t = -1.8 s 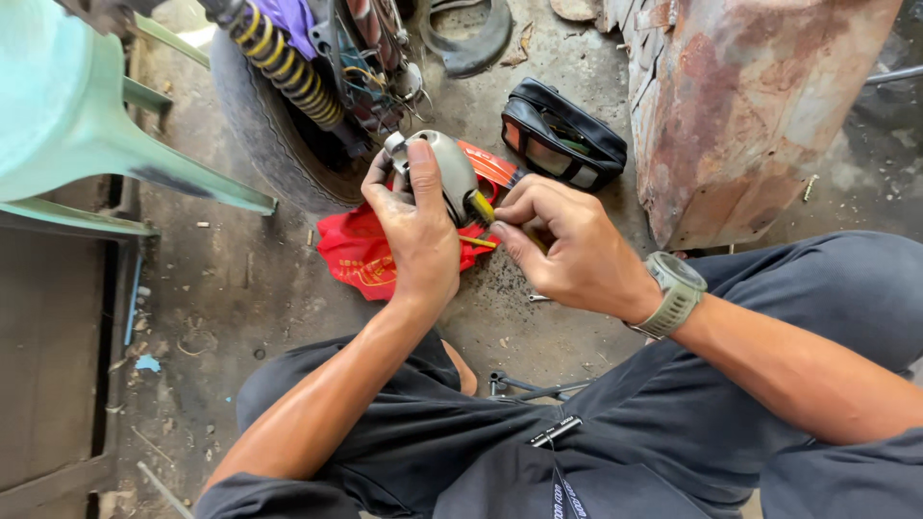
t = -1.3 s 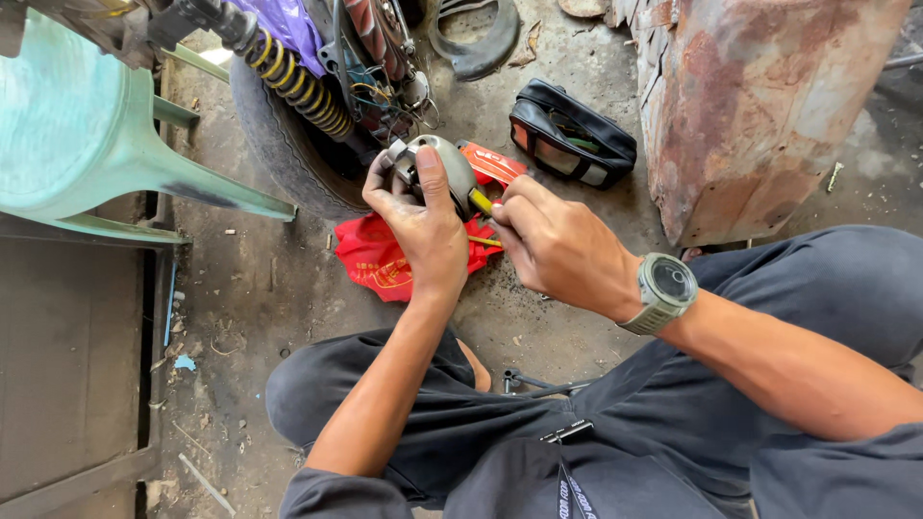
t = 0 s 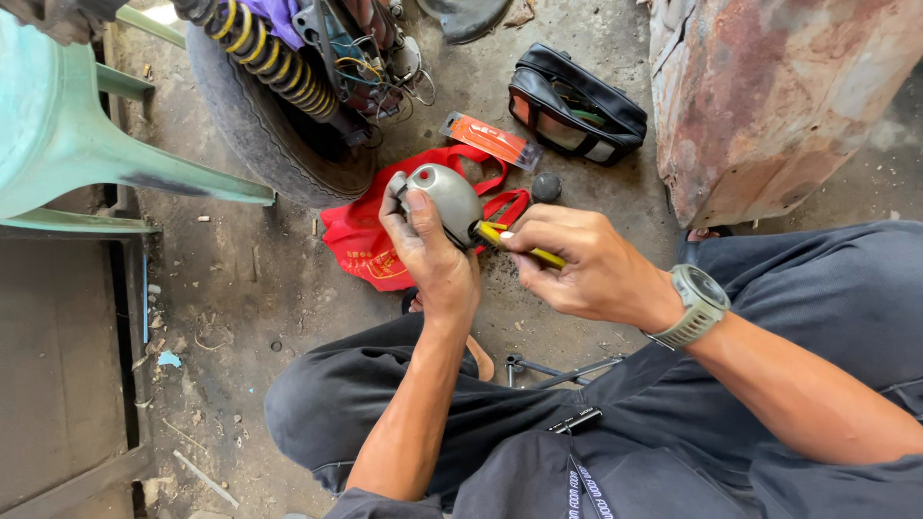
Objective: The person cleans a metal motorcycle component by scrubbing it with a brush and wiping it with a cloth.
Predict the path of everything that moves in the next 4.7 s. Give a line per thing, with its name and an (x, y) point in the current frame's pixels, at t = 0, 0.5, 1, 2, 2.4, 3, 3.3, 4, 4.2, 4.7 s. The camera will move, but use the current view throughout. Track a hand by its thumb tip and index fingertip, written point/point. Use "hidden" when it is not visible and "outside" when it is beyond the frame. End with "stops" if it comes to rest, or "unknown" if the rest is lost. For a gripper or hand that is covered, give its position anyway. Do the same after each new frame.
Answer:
silver domed metal motorcycle part: (444, 202) (449, 211) (458, 222) (478, 248) (462, 237) (471, 238) (464, 235) (469, 241) (475, 240) (478, 240)
yellow-handled scrubbing brush: (541, 254) (549, 221) (570, 221) (585, 222) (553, 257) (545, 251) (538, 257) (562, 225) (547, 246) (573, 225)
left hand: (405, 197)/(399, 187) (403, 193)/(421, 198) (418, 196)/(446, 205) (450, 210)/(468, 220) (427, 208)/(441, 205) (442, 213)/(445, 198) (430, 210)/(423, 190) (437, 210)/(435, 195) (448, 210)/(445, 194) (451, 209)/(448, 192)
right hand: (515, 251)/(512, 259) (524, 220)/(521, 223) (529, 220)/(535, 232) (539, 234)/(549, 240) (514, 261)/(525, 261) (504, 262)/(516, 264) (502, 265)/(513, 269) (519, 241)/(533, 250) (501, 271)/(513, 279) (525, 248)/(540, 258)

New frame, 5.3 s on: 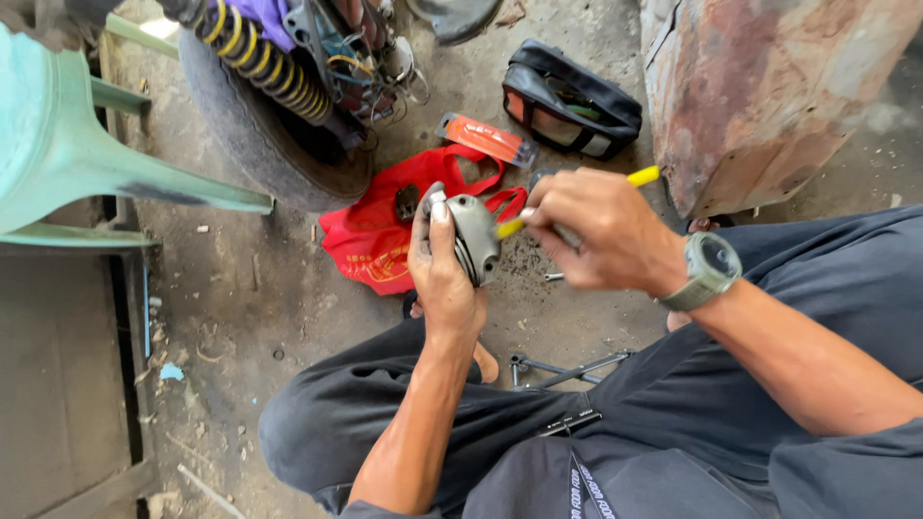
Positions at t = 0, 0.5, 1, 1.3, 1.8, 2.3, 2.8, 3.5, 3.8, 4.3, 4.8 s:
yellow-handled scrubbing brush: (574, 203) (559, 226) (562, 224) (569, 222) (574, 212) (555, 244) (577, 216) (568, 217) (566, 222) (555, 237) (561, 233)
left hand: (441, 206)/(440, 186) (433, 211)/(432, 191) (437, 214)/(435, 195) (440, 214)/(438, 193) (448, 214)/(447, 195) (455, 216)/(451, 198) (447, 216)/(446, 194) (422, 215)/(427, 189) (425, 215)/(430, 184) (429, 216)/(434, 188) (438, 218)/(442, 188)
right hand: (525, 225)/(543, 233) (510, 251)/(524, 260) (510, 248)/(523, 259) (514, 247)/(531, 257) (521, 237)/(534, 247) (511, 268)/(523, 281) (530, 232)/(544, 246) (522, 245)/(535, 256) (522, 240)/(537, 249) (513, 257)/(528, 266) (515, 256)/(528, 269)

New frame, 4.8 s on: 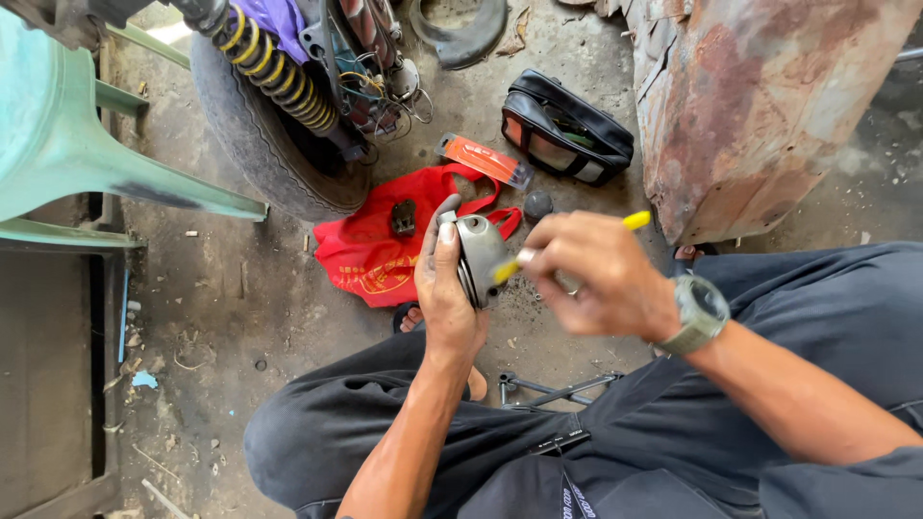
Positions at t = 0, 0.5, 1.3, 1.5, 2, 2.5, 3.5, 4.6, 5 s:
silver domed metal motorcycle part: (482, 257) (483, 255) (493, 259) (489, 258) (493, 264) (491, 265) (486, 269) (498, 281) (503, 296)
yellow-handled scrubbing brush: (570, 247) (572, 248) (587, 234) (584, 233) (572, 256) (569, 247) (559, 259) (588, 251) (599, 247)
left hand: (447, 228)/(452, 199) (449, 225)/(452, 197) (459, 230)/(460, 203) (457, 230)/(459, 203) (462, 230)/(465, 203) (461, 227)/(463, 200) (451, 233)/(461, 205) (456, 245)/(472, 214) (471, 258)/(474, 231)
right hand: (524, 267)/(535, 280) (526, 267)/(537, 277) (539, 250)/(552, 261) (540, 249)/(553, 260) (527, 278)/(538, 288) (520, 275)/(531, 276) (511, 287)/(526, 291) (535, 275)/(549, 281) (543, 267)/(557, 268)

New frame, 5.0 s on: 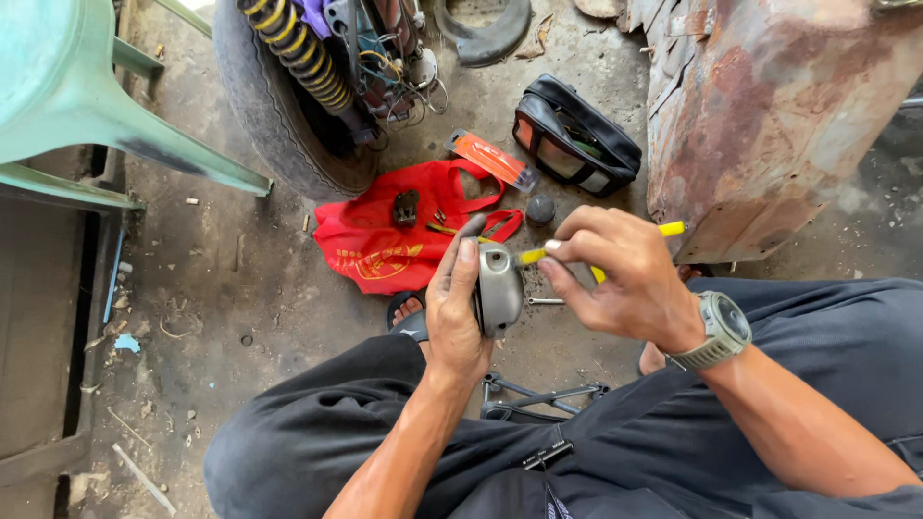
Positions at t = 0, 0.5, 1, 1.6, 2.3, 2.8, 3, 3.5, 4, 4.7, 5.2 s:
silver domed metal motorcycle part: (498, 287) (493, 275) (508, 260) (503, 266) (506, 270) (511, 268) (516, 262) (514, 269) (500, 273) (514, 269) (511, 265)
yellow-handled scrubbing brush: (598, 244) (575, 267) (609, 227) (601, 226) (593, 227) (588, 239) (580, 247) (610, 227) (576, 248) (594, 233) (584, 245)
left hand: (469, 246)/(476, 221) (463, 237)/(471, 231) (483, 218)/(492, 214) (478, 226)/(489, 218) (479, 230)/(489, 225) (486, 227)/(496, 221) (490, 221)/(501, 216) (489, 225)/(503, 222) (475, 231)/(488, 228) (491, 228)/(506, 225) (485, 226)/(499, 221)
right hand: (541, 259)/(555, 261) (520, 294)/(536, 298) (555, 240)/(573, 248) (550, 245)/(566, 252) (547, 244)/(563, 253) (543, 260)/(558, 268) (534, 274)/(546, 279) (561, 247)/(574, 257) (528, 273)/(542, 281) (547, 255)/(560, 265) (538, 272)/(548, 282)

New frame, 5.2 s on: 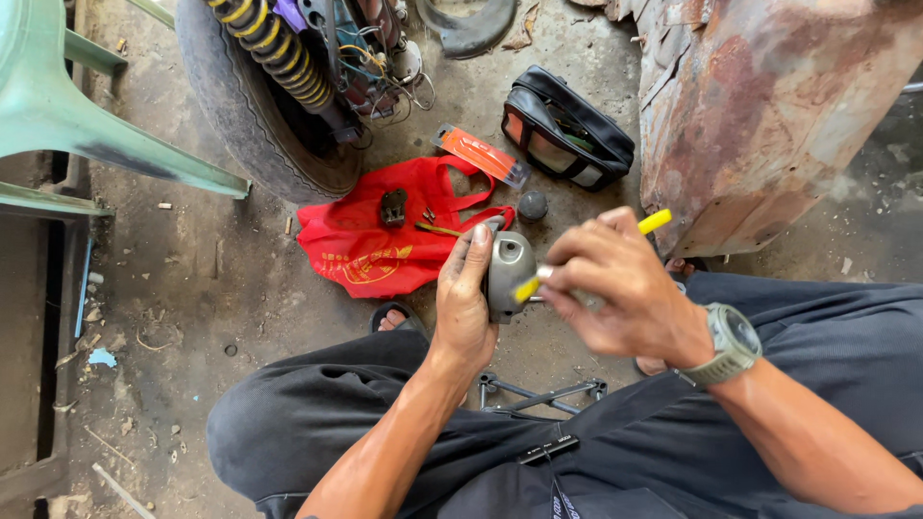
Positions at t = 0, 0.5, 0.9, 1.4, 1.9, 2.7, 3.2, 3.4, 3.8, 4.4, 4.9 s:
silver domed metal motorcycle part: (509, 272) (503, 278) (492, 284) (499, 279) (499, 283) (497, 287) stops
yellow-handled scrubbing brush: (591, 255) (602, 230) (584, 238) (565, 268) (585, 256) (581, 256) (578, 250) (562, 272) (566, 266) stops
left hand: (481, 232)/(495, 225) (476, 236)/(492, 231) (463, 243)/(479, 236) (470, 237)/(485, 234) (471, 239)/(487, 236) (469, 245)/(484, 240) (467, 249)/(482, 242) stops
right hand: (542, 285)/(553, 296) (555, 253)/(570, 263) (536, 261)/(550, 271) (519, 299)/(533, 310) (536, 281)/(550, 291) (533, 283)/(545, 289) (532, 276)/(542, 279) (519, 299)/(529, 303) (521, 296)/(530, 300) stops

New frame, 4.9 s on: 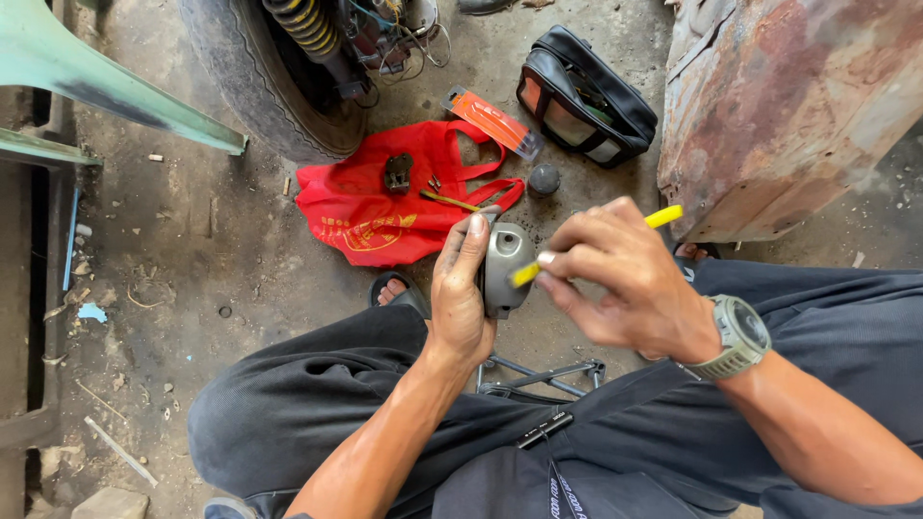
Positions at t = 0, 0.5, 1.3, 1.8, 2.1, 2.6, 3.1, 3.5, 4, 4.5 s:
yellow-handled scrubbing brush: (596, 245) (614, 229) (606, 239) (598, 243) (585, 257) (611, 225) (607, 227) (603, 238) (602, 249) (621, 226)
right hand: (539, 270)/(552, 278) (554, 251)/(568, 259) (548, 263)/(564, 273) (542, 268)/(555, 277) (534, 285)/(550, 299) (555, 245)/(569, 253) (552, 249)/(565, 256) (548, 261)/(560, 271) (545, 276)/(557, 287) (561, 247)/(572, 255)

